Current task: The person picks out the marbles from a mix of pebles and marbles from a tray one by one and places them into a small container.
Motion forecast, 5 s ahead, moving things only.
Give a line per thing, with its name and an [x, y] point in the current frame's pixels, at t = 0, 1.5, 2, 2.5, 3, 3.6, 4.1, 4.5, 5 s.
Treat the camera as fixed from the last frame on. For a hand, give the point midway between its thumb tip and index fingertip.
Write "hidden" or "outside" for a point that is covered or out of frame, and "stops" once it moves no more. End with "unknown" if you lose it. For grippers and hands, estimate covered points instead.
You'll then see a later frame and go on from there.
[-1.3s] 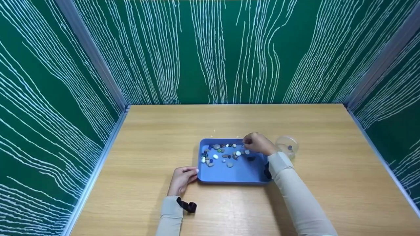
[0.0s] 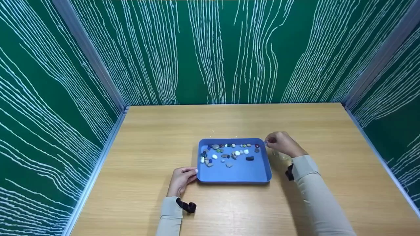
dark glass marble: [266, 144] [284, 144] [287, 144] [287, 145] hidden hidden hidden hidden hidden
right hand: [274, 142] [292, 143] [294, 144] [295, 144] [296, 145] [293, 143] [288, 142] [279, 141] [270, 141]

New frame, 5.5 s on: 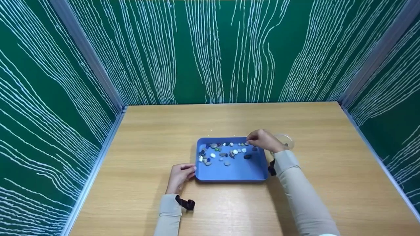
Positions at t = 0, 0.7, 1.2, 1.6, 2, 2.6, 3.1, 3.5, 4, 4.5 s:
light blue marble: [209, 160] [209, 160] [209, 160] [209, 160] [209, 160] [208, 159] [208, 159] [208, 159] [211, 155] [215, 150]
right hand: [255, 141] [235, 146] [224, 150] [219, 152] [216, 154] [216, 158] [216, 159] [216, 158] [219, 153] [223, 150]

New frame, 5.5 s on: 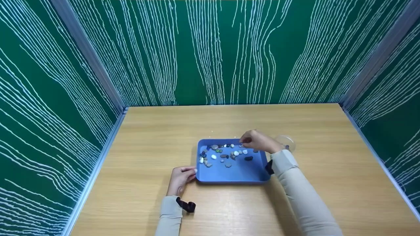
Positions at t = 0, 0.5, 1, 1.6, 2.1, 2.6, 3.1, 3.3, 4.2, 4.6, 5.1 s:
light blue marble: [241, 144] [256, 142] [269, 142] [281, 141] [285, 142] [288, 149] stops
right hand: [249, 144] [265, 141] [278, 141] [289, 141] [293, 140] [294, 140] [289, 140] [286, 139] [264, 138] [255, 138] [242, 141]

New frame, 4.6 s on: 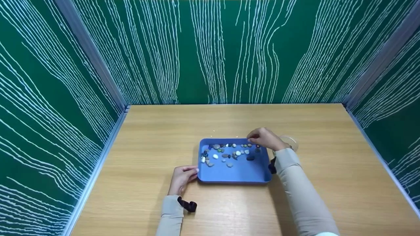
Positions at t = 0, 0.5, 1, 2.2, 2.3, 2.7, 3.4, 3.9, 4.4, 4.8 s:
green marble: [219, 150] [219, 150] [219, 150] [219, 150] [219, 150] [219, 152] [220, 151] [224, 151] [231, 146] [238, 144]
right hand: [257, 138] [243, 141] [234, 143] [226, 148] [226, 149] [226, 150] [228, 150] [233, 149] [241, 147] [248, 145]

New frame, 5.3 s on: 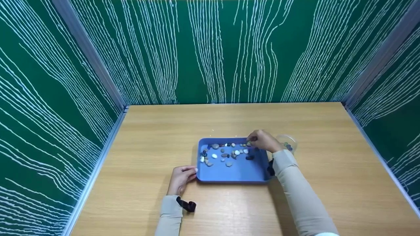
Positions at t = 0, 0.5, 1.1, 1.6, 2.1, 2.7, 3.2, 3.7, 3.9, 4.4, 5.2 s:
green marble: [248, 142] [260, 140] [272, 140] [277, 140] [279, 141] [281, 141] hidden hidden hidden [280, 143] [280, 143]
right hand: [258, 141] [269, 139] [281, 138] [287, 139] [288, 139] [290, 139] [284, 140] [271, 139] [265, 140] [250, 141] [228, 140]

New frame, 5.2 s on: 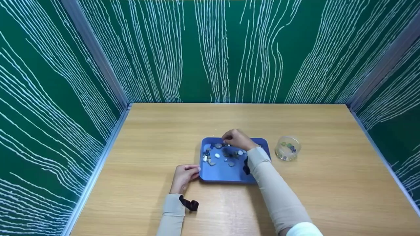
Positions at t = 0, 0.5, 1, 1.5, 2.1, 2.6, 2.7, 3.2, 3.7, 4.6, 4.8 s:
dark blue marble: [212, 147] [212, 147] [212, 147] [211, 148] [212, 148] [215, 147] [216, 146] [225, 143] [236, 140] [262, 140] [268, 140]
right hand: [231, 140] [223, 141] [220, 144] [219, 146] [220, 149] [223, 146] [225, 146] [234, 142] [245, 140] [271, 140] [277, 139]

